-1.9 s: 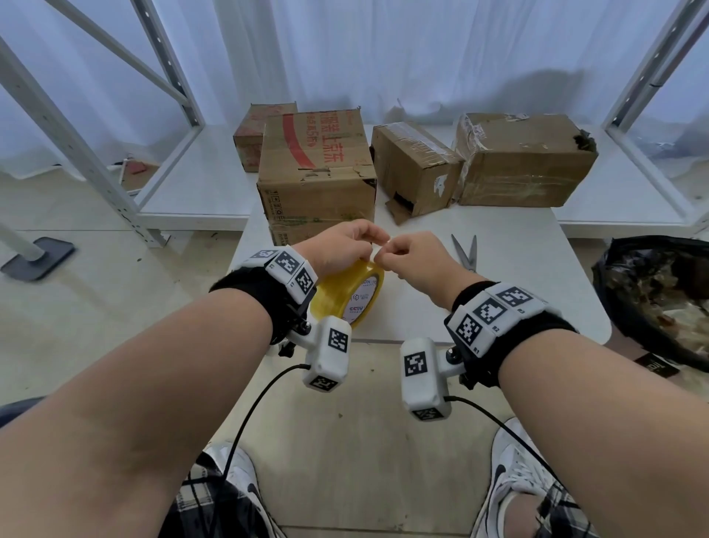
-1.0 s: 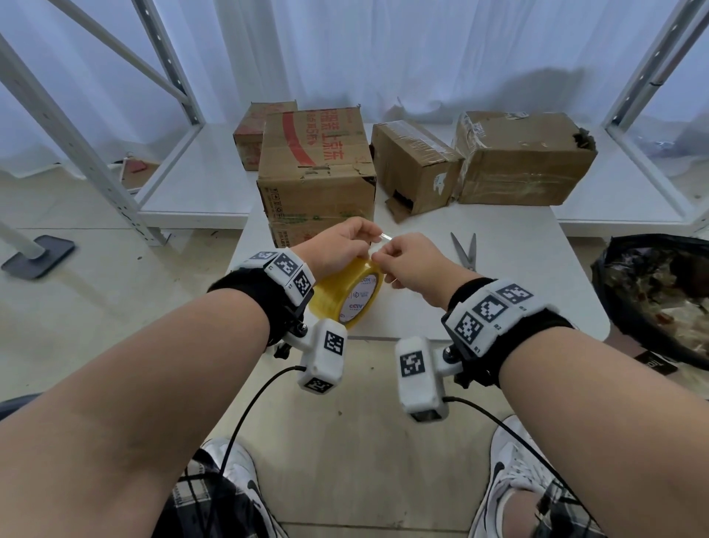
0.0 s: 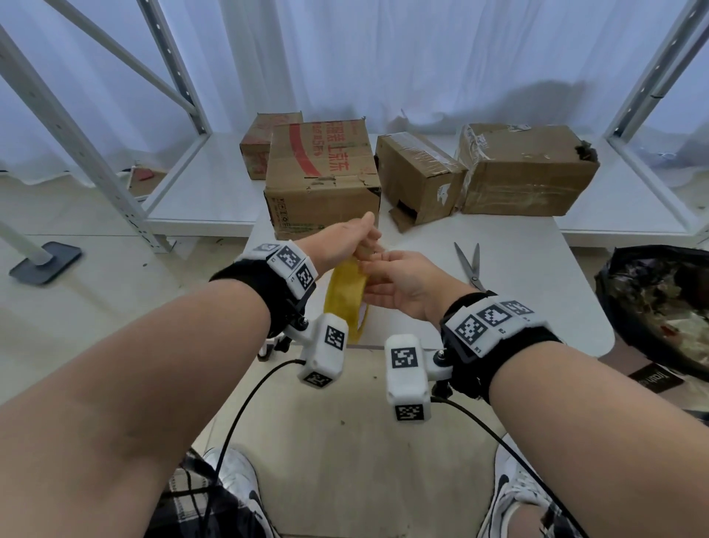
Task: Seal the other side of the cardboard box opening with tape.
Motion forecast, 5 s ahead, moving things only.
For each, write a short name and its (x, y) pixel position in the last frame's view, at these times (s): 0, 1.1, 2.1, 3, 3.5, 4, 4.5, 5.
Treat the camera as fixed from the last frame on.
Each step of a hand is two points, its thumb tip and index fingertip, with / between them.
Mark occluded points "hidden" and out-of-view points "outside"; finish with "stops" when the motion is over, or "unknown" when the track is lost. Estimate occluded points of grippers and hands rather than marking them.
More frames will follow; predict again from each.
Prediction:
large cardboard box with red print: (323, 177) (323, 177) (323, 177) (323, 177) (299, 183) (311, 178) (326, 179) (332, 182)
strip of clear tape: (371, 254) (370, 234) (358, 249) (353, 246) (382, 236) (424, 170) (403, 146) (381, 118)
left hand: (371, 211)/(381, 237) (369, 220)/(371, 225) (346, 228)/(350, 230) (344, 205)/(332, 214) (331, 219)/(360, 197) (328, 194)/(327, 164) (306, 201)/(288, 180) (374, 101)/(362, 129)
right hand: (358, 266)/(365, 261) (357, 251)/(379, 225) (361, 254)/(366, 252) (357, 256)/(359, 257) (400, 241)/(400, 246) (430, 154)/(427, 163) (403, 126)/(397, 137) (372, 134)/(369, 131)

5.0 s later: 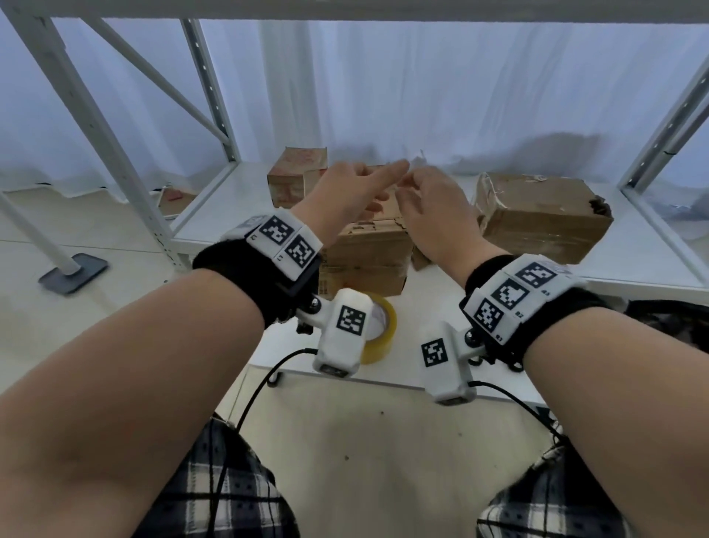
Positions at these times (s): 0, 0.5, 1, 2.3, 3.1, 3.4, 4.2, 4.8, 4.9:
strip of clear tape: (408, 172) (393, 189) (378, 209) (399, 188) (397, 185) (388, 188) (382, 210) (375, 223) (377, 223)
left hand: (403, 158)/(389, 179) (389, 180)/(383, 190) (370, 195)/(373, 205) (367, 168)/(359, 172) (351, 165)/(339, 171) (343, 170)/(330, 174) (343, 208)/(343, 212) (340, 218)/(337, 217) (344, 210)/(337, 212)
right hand: (399, 185)/(396, 182) (390, 196)/(392, 184) (376, 210)/(393, 178) (447, 184)/(451, 155) (440, 183)/(441, 175) (431, 175)/(430, 177) (422, 192)/(424, 192) (413, 209)/(418, 211) (413, 207)/(419, 211)

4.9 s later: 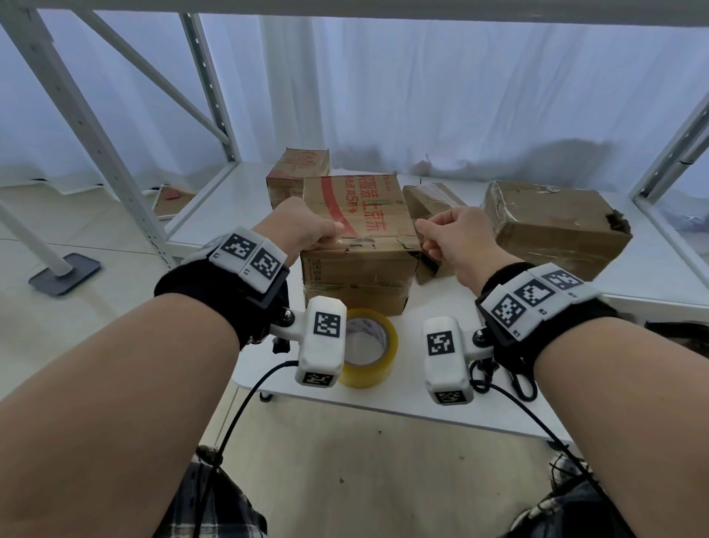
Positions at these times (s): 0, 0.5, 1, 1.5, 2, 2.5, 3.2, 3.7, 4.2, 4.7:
strip of clear tape: (379, 238) (383, 242) (377, 242) (377, 246) (379, 245) (400, 252) (394, 253) (389, 253) (380, 255) (367, 244)
left hand: (344, 224)/(336, 226) (356, 224)/(337, 239) (356, 224)/(336, 236) (354, 225)/(335, 233) (344, 225)/(325, 233) (390, 252)/(387, 221) (381, 243)/(384, 217) (393, 247)/(389, 213) (362, 252)/(366, 224) (342, 242)/(344, 222)
right hand: (419, 221)/(425, 226) (419, 222)/(426, 229) (398, 224)/(421, 232) (403, 224)/(419, 238) (411, 226)/(416, 242) (418, 229)/(422, 242) (395, 224)/(396, 221) (412, 220)/(408, 234) (407, 233)/(406, 247) (401, 238)/(403, 247)

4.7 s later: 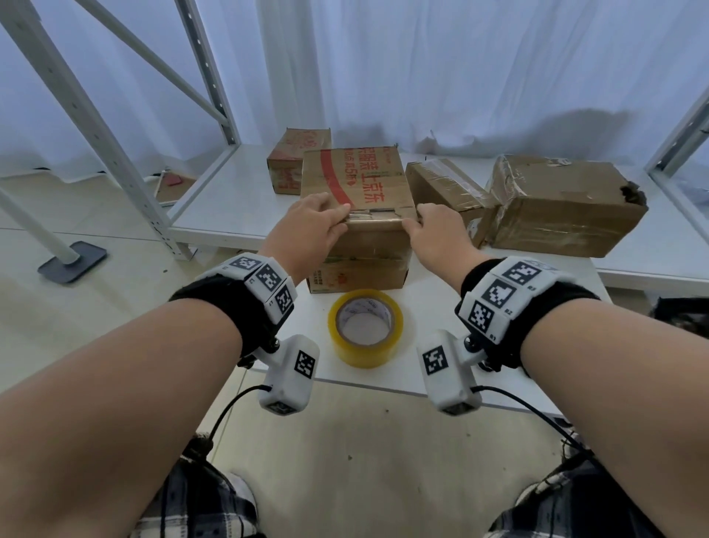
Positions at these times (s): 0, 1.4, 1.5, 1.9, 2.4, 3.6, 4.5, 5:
yellow packing tape roll: (366, 327) (402, 274) (395, 273) (374, 271) (385, 269) (384, 268) (386, 275) (382, 267)
left hand: (344, 221)/(346, 201) (396, 281)/(395, 272) (396, 276)/(392, 268) (397, 247)/(382, 259) (409, 256)/(400, 249) (401, 259)/(391, 245) (408, 254)/(401, 252) (403, 247)/(396, 243)
right hand: (405, 216)/(407, 225) (409, 283)/(418, 237) (405, 276)/(416, 230) (398, 247)/(395, 230) (421, 230)/(412, 233) (410, 238)/(415, 248) (411, 221)/(411, 227) (398, 219)/(400, 222)

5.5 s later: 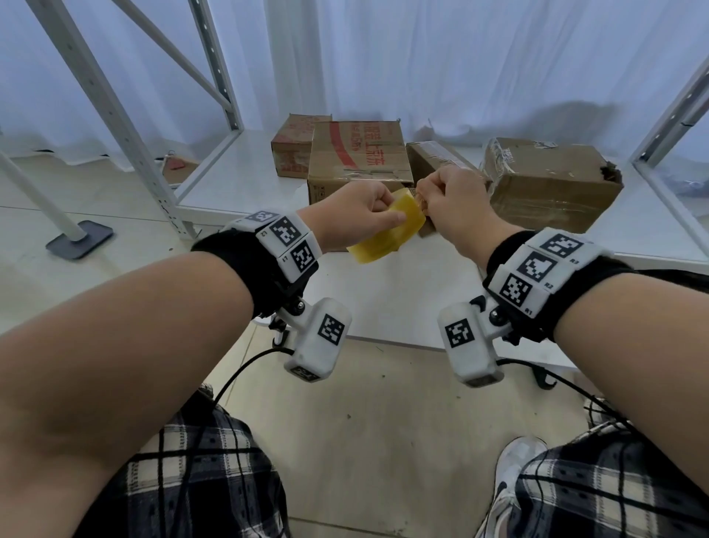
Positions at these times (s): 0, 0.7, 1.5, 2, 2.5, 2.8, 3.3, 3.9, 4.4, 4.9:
yellow packing tape roll: (387, 226) (392, 238) (373, 249) (381, 247) (378, 240) (385, 231) (365, 247) (367, 250) (388, 261) (376, 288)
left hand: (407, 213)/(399, 211) (402, 189)/(391, 206) (396, 213)/(396, 210) (404, 221)/(402, 210) (393, 215)/(398, 197) (414, 214)/(402, 172) (402, 215)/(397, 180) (396, 214)/(394, 181) (414, 228)/(428, 223) (416, 256)/(427, 248)
right hand: (419, 179)/(415, 194) (406, 190)/(406, 196) (399, 214)/(405, 220) (419, 220)/(412, 224) (401, 203)/(405, 208) (411, 183)/(412, 189) (415, 165)/(414, 168) (431, 143)/(431, 149) (464, 159)/(461, 162) (459, 225)/(461, 211)

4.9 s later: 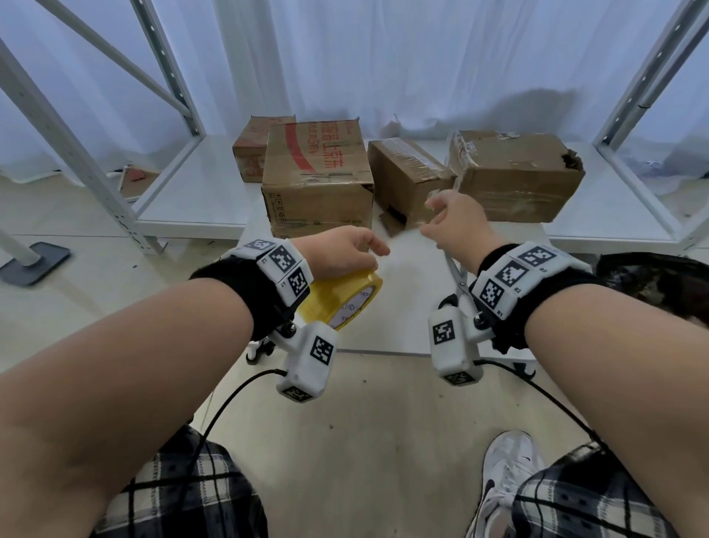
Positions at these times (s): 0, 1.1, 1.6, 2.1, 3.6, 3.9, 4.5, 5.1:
yellow packing tape roll: (341, 297) (362, 279) (358, 278) (370, 300) (357, 299) stops
black-handled scissors: (460, 283) (460, 280) (456, 182) (441, 214) (450, 301) (456, 293) (453, 314) (437, 292)
left hand: (379, 262)/(392, 251) (393, 237)/(400, 220) (387, 236)/(392, 210) (392, 269)/(395, 242) (378, 259)/(390, 237) (373, 263)/(379, 249) (371, 262)/(392, 232) (378, 264)/(398, 230)
right hand: (423, 225)/(425, 209) (463, 288)/(475, 292) (440, 196)/(443, 196) (415, 243)/(439, 222) (441, 305)/(448, 307) (447, 297)/(444, 297) (446, 320)/(446, 315) (420, 295)/(434, 294)

